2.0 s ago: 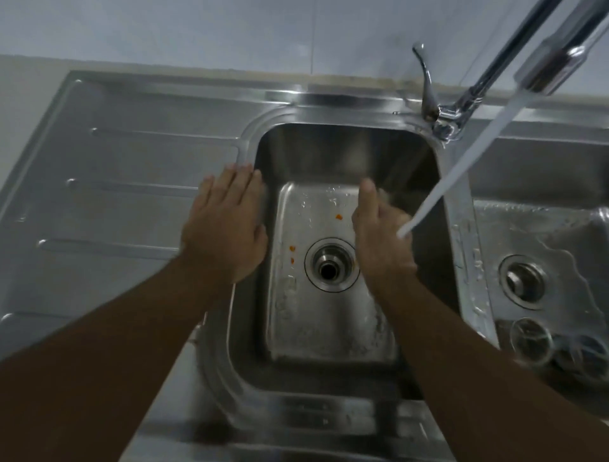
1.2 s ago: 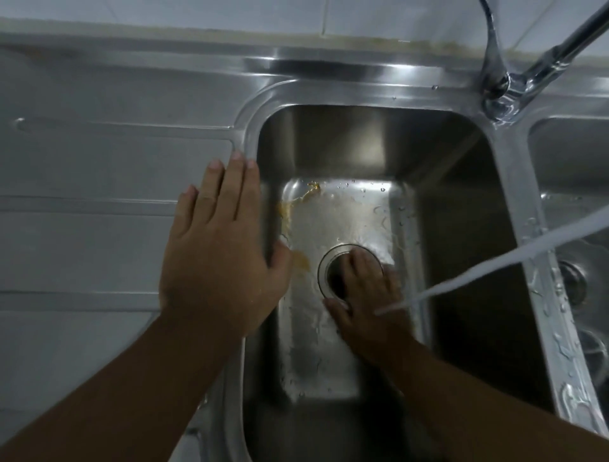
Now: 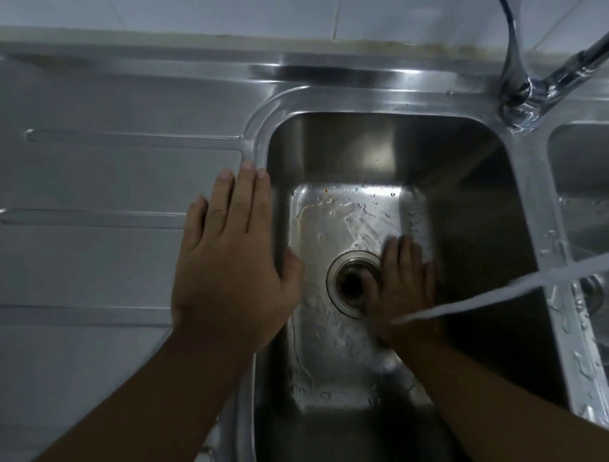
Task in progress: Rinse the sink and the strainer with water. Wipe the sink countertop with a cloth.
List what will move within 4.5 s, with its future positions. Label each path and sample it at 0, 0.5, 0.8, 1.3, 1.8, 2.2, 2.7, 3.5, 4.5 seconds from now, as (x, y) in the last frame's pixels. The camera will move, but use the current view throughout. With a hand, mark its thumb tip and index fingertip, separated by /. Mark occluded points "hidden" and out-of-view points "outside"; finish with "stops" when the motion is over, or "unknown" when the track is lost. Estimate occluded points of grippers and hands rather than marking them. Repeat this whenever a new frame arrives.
chrome gooseneck faucet: (580, 65) (580, 65) (580, 65) (580, 65) (580, 65) (580, 65) outside outside hidden
left hand: (290, 249)/(255, 175) (288, 246)/(255, 172) (287, 246)/(253, 172) (288, 244)/(255, 171) (282, 244)/(255, 171) outside unknown
right hand: (368, 273)/(395, 242) (366, 273)/(387, 240) (292, 303)/(295, 262) (290, 300)/(294, 258) (387, 298)/(382, 278) (501, 174)/(493, 147) (499, 98)/outside outside outside

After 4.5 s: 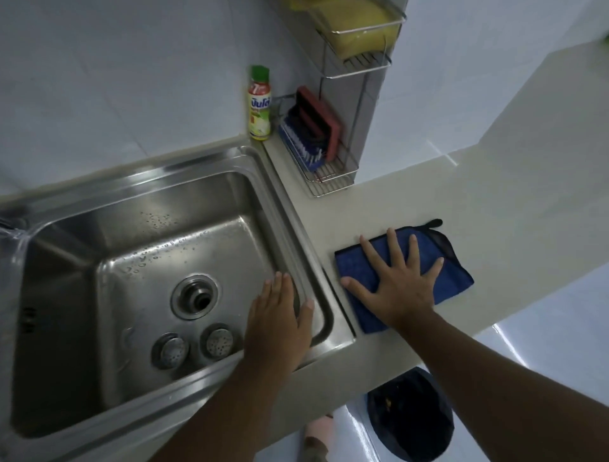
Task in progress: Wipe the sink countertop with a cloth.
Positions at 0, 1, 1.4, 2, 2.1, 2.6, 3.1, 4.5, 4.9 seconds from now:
blue cloth: (403, 276) (207, 273) (199, 248) (170, 249) (147, 257) (76, 318) (86, 318) (92, 256) (194, 248)
left hand: (306, 297)/(283, 268) (167, 288)/(155, 275) (165, 286)/(143, 269) (120, 273)/(99, 250) (91, 276)/(70, 248) (43, 283)/(2, 256) (48, 285)/(9, 256) (161, 298)/(132, 278) (157, 299)/(134, 278)
right hand: (345, 276)/(366, 235) (221, 283)/(225, 256) (222, 245)/(233, 226) (196, 254)/(208, 229) (175, 260)/(184, 235) (109, 332)/(107, 303) (118, 335)/(112, 309) (140, 253)/(129, 253) (222, 246)/(229, 229)

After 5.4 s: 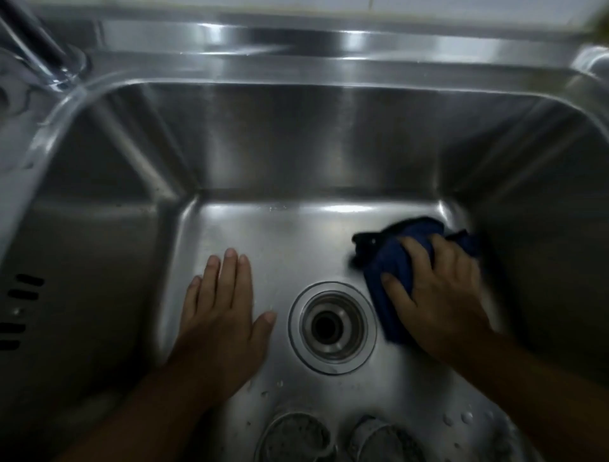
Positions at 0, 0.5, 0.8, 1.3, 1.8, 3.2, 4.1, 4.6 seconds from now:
blue cloth: (404, 267) (256, 244) (211, 355) (225, 311) (419, 303) (339, 345) (364, 440) (238, 441)
metal sink strainer basket: (296, 440) (296, 440) (296, 440) (296, 440) (296, 440) (304, 444) (283, 227) (282, 232)
left hand: (270, 302)/(238, 248) (104, 330)/(83, 205) (65, 315)/outside (92, 329)/(81, 234) (412, 429)/(385, 373) (274, 421)/(282, 421) (268, 220)/(259, 232) (40, 334)/outside
right hand: (390, 275)/(408, 245) (242, 256)/(253, 214) (206, 388)/(186, 336) (183, 340)/(191, 284) (397, 313)/(420, 268) (325, 375)/(322, 341) outside/(334, 454) outside/(207, 447)

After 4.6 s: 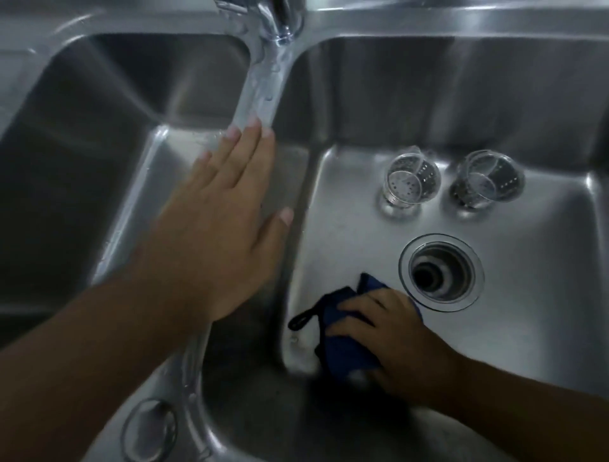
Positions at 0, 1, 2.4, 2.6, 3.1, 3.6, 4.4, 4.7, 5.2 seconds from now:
blue cloth: (352, 333) (313, 292) (285, 395) outside outside outside outside (474, 16) (219, 108)
left hand: (288, 205)/(269, 119) (281, 195)/(255, 110) (269, 243)/(248, 168) (237, 233)/(232, 179) outside/(341, 341) outside/(469, 349) outside (406, 134)/(357, 48) (204, 255)/(173, 175)
right hand: (362, 367)/(331, 330) (297, 285)/(296, 278) (264, 393)/(243, 365) outside outside outside outside (466, 16)/outside (206, 122)/(223, 91)

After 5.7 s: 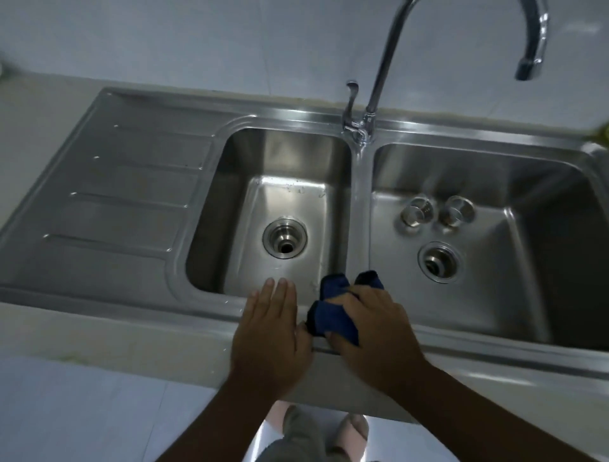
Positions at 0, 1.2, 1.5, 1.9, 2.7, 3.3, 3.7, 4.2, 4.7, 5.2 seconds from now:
blue cloth: (338, 307) (224, 111) (303, 122) (296, 179) (234, 268) (305, 202) (257, 188) (290, 226) (304, 228) (249, 195)
left hand: (299, 327)/(287, 295) (221, 148)/(218, 123) (233, 156)/(227, 129) (234, 163)/(227, 133) (229, 186)/(218, 151) (227, 198)/(214, 164) (228, 194)/(215, 162) (229, 195)/(214, 159) (229, 194)/(214, 159) (231, 188)/(216, 155)
right hand: (334, 333)/(333, 310) (231, 129)/(236, 112) (310, 151)/(312, 123) (294, 194)/(309, 187) (228, 294)/(232, 274) (309, 219)/(313, 204) (254, 205)/(263, 192) (286, 246)/(293, 231) (303, 253)/(304, 234) (241, 218)/(247, 201)

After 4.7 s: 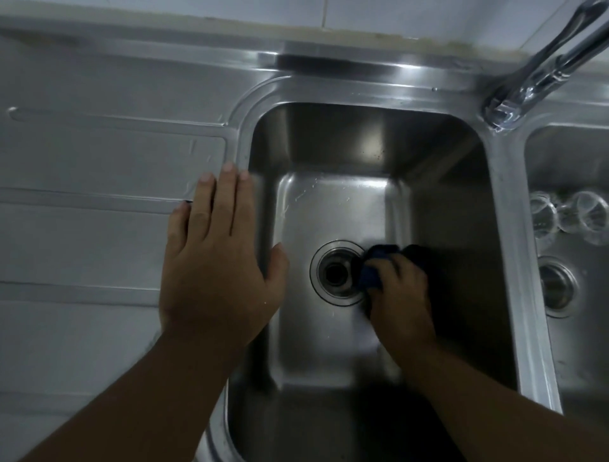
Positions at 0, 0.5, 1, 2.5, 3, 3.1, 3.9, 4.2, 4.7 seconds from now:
blue cloth: (381, 267) (290, 220) (369, 346) outside outside outside outside outside hidden
left hand: (275, 246)/(236, 177) (277, 235)/(238, 170) (282, 231)/(237, 166) outside outside outside outside outside outside
right hand: (374, 296)/(370, 265) (273, 247)/(277, 217) (375, 354)/(368, 319) outside outside outside outside outside outside

